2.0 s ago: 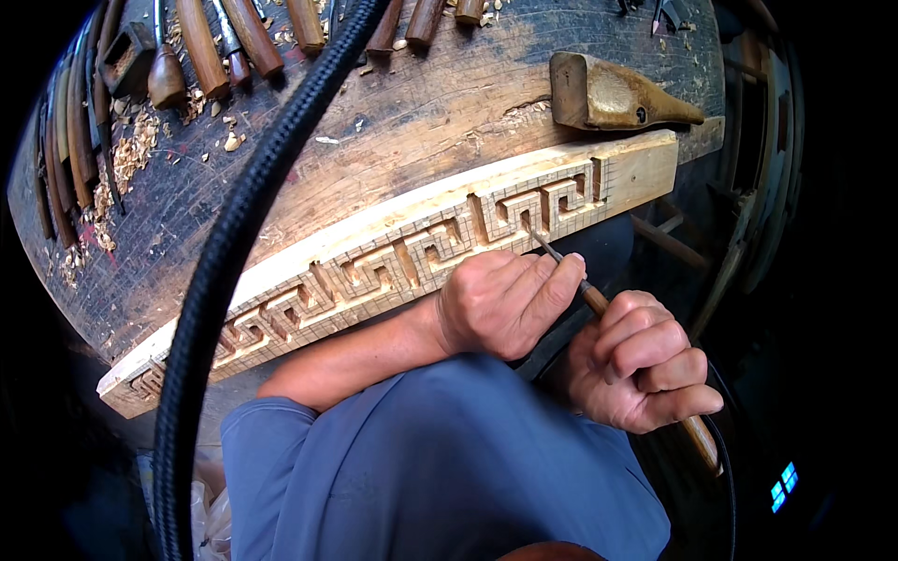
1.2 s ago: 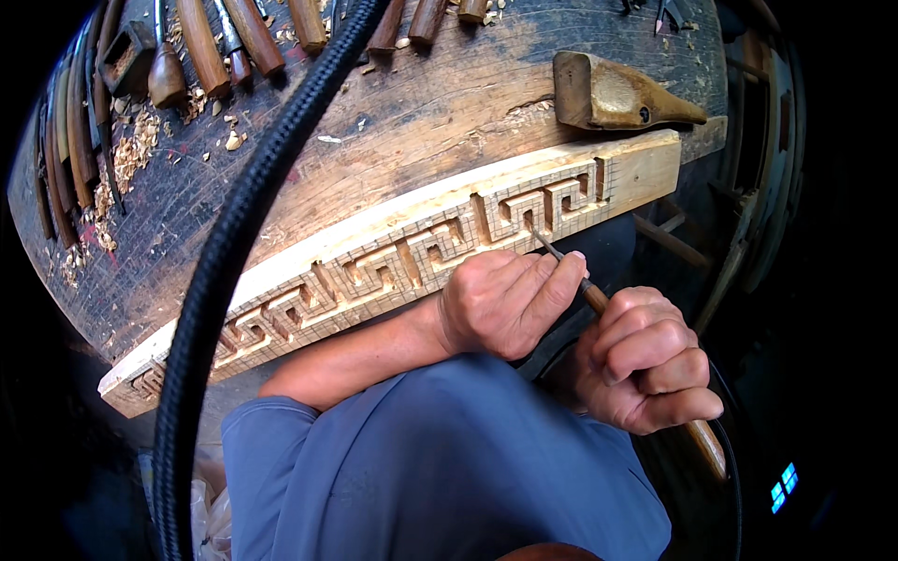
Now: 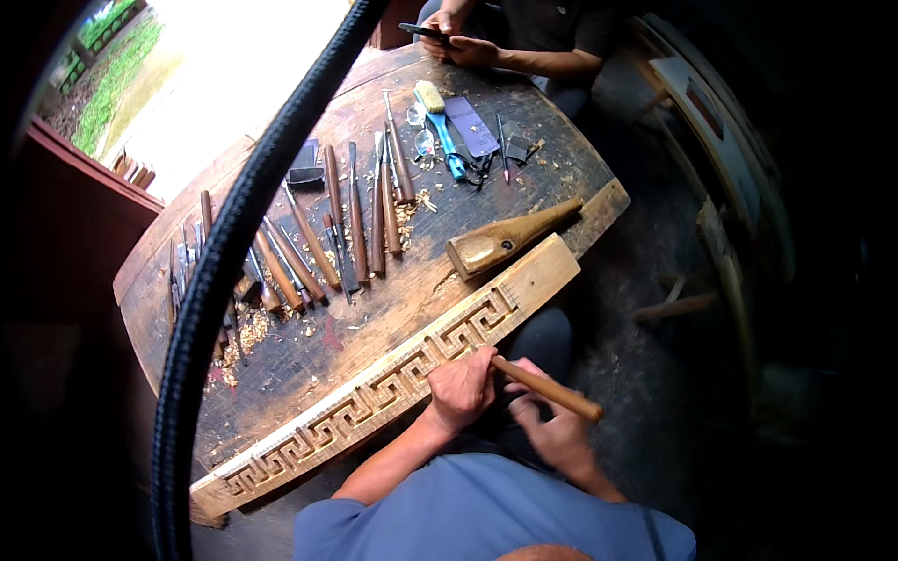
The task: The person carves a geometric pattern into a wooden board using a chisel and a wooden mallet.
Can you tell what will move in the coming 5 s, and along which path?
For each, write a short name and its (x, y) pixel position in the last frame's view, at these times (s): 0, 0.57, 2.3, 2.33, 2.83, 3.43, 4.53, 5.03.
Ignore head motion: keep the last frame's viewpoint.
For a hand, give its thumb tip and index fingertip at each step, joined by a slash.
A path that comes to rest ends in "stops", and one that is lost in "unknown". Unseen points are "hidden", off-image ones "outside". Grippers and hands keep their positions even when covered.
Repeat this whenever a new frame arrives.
long wooden-handled carving chisel: (526, 379) (492, 336) (519, 356) (517, 356) (500, 340) (511, 357) (503, 358) (496, 357)
left hand: (484, 352)/(491, 342) (473, 337)/(476, 329) (506, 364)/(504, 342) (505, 363)/(503, 341) (497, 353)/(490, 327) (507, 362)/(499, 343) stops
right hand: (505, 407)/(511, 368) (762, 377)/(739, 354) (607, 392)/(573, 383) (606, 389)/(572, 382) (534, 323)/(545, 355) (563, 380)/(557, 390) (549, 373)/(532, 390) (531, 372)/(519, 392)

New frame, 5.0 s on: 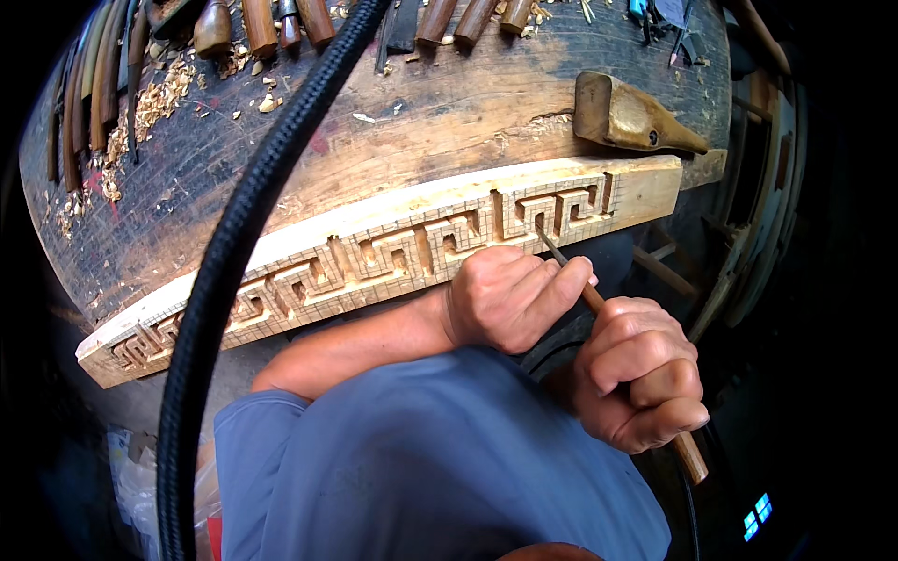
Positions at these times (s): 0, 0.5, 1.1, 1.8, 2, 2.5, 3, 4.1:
long wooden-handled carving chisel: (599, 306) (624, 342) (569, 457) (682, 336) (673, 292) (665, 274) (658, 274) (605, 371)
left hand: (561, 284)/(583, 261) (561, 309)/(605, 292) (500, 323)/(520, 301) (582, 279)/(625, 253) (583, 264)/(630, 232) (584, 265)/(627, 216) (578, 260)/(626, 216) (568, 316)/(594, 274)
right hand: (704, 443)/(627, 400) (637, 507)/(617, 431) (518, 506)/(531, 427) (713, 470)/(691, 372) (736, 455)/(700, 349) (754, 434)/(705, 330) (746, 440)/(698, 330) (595, 501)/(591, 391)

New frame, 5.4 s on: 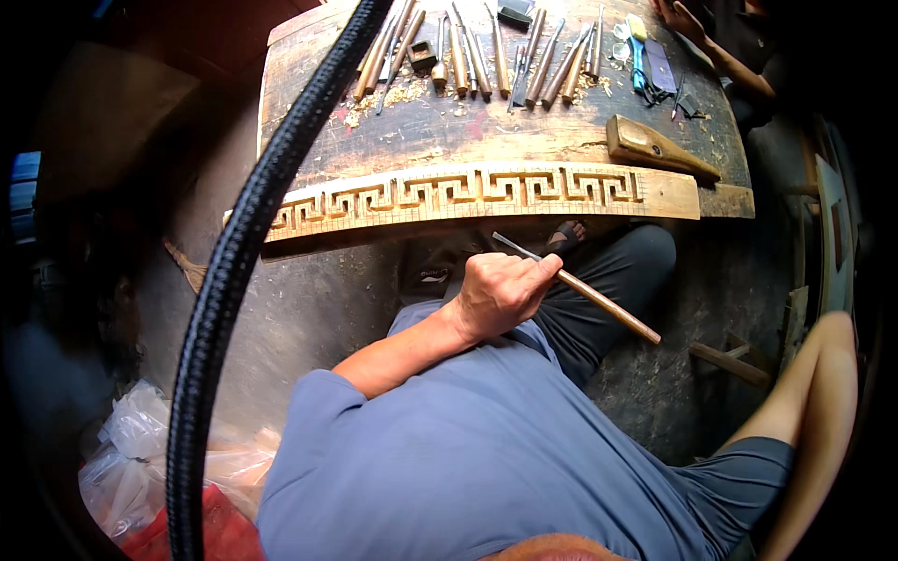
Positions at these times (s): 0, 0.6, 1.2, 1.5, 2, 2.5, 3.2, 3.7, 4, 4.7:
carved wooden board: (470, 189) (470, 189) (470, 189) (470, 189) (470, 189) (454, 218) (426, 234) (483, 204) (535, 190) (643, 349)
long wooden-handled carving chisel: (575, 283) (534, 263) (528, 77) (500, 33) (497, 36) (469, 56) stops
left hand: (548, 274)/(558, 264) (524, 269)/(540, 252) (485, 214)/(481, 179) (461, 227)/(459, 209) (404, 239)/(402, 223) (217, 228)/(203, 231) (192, 250)/(212, 255) (160, 231)/(184, 225) (190, 174)/(229, 137) (613, 434)/(625, 424)
right hand: outside (570, 322)/(565, 318) (540, 124)/(537, 123) (512, 51)/(510, 64) (496, 54)/(510, 66) (592, 106)/(600, 128) (602, 236)/(588, 253) (595, 224)/(569, 211) (703, 267)/(677, 223) (692, 323)/(691, 299)

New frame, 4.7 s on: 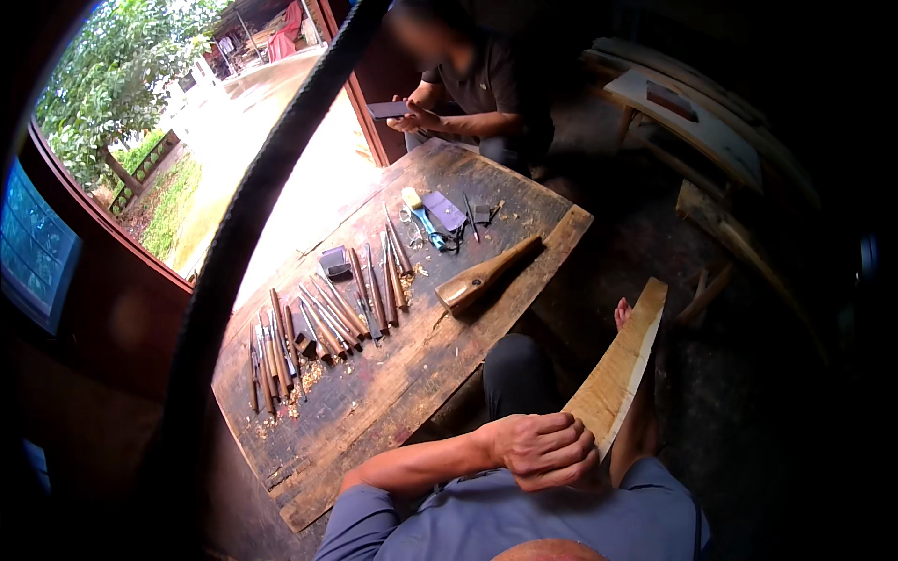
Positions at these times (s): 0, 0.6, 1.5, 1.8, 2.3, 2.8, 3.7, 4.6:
carved wooden board: (617, 372) (604, 391) (617, 409) (631, 402) (631, 409) (614, 393) (688, 391) (534, 411)
left hand: (584, 460)/(588, 446) (594, 469)/(581, 453) (602, 483)/(596, 471) (617, 485)/(607, 471) (618, 483)/(607, 470) (603, 490)/(586, 468) (530, 366)/(494, 323) (438, 511)/(409, 512)
right hand: (643, 308)/(625, 297) (626, 353)/(603, 350) (635, 360)/(606, 365) (641, 347)/(624, 348) (632, 358)/(613, 364) (622, 349)/(604, 354) (633, 346)/(619, 341) (605, 320)/(589, 318)

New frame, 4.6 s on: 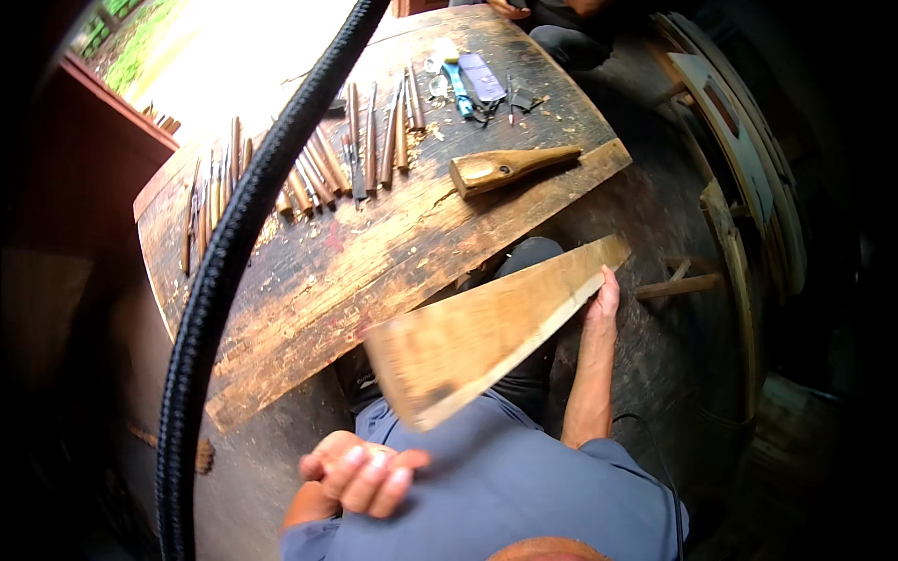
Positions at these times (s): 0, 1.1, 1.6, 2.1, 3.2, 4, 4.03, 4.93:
carved wooden board: (498, 323) (407, 283) (396, 273) (404, 274) (381, 313) stops
left hand: (414, 447)/(388, 453) (337, 341)/(338, 313) (327, 325)/(326, 279) (345, 329)/(331, 269) (384, 336)/(376, 321) (386, 312)/(380, 303) (378, 310)/(372, 302) (256, 237)/(250, 242)
right hand: (604, 264)/(588, 254) (408, 319)/(410, 304) (485, 286)/(481, 275) unknown

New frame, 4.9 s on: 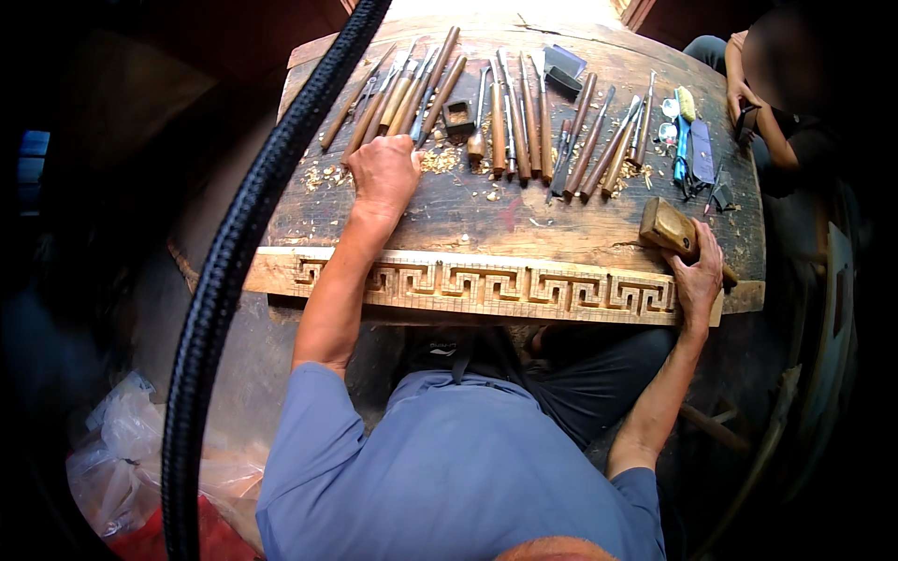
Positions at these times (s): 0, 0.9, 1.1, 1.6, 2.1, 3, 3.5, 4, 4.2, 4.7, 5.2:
long wooden-handled carving chisel: (529, 118) (529, 118) (529, 118) (529, 118) (529, 118) (529, 118) (529, 118) (529, 118) (529, 118) (531, 110) (509, 130)
slim dark-bladed chisel: (436, 105) (594, 189) (600, 151) (474, 220) (432, 128) stops
left hand: (419, 151)/(408, 151) (481, 230)/(470, 231) (436, 231)/(428, 235) (449, 252)/(454, 237) (427, 176)/(425, 181) (449, 224)/(437, 211) (475, 239)/(466, 227) (508, 229)/(504, 214) (533, 193)/(530, 181) (531, 121)/(508, 121) (518, 99)/(501, 115)
right hand: (670, 253)/(694, 220) (633, 148)/(605, 165) (639, 123)/(618, 138) (457, 190)/(457, 175) (521, 178)/(519, 179) (594, 193)/(610, 192) (601, 194)/(611, 195) (560, 209)/(568, 209) (552, 210)/(561, 211) (550, 213)/(561, 229) (548, 216)/(559, 229)

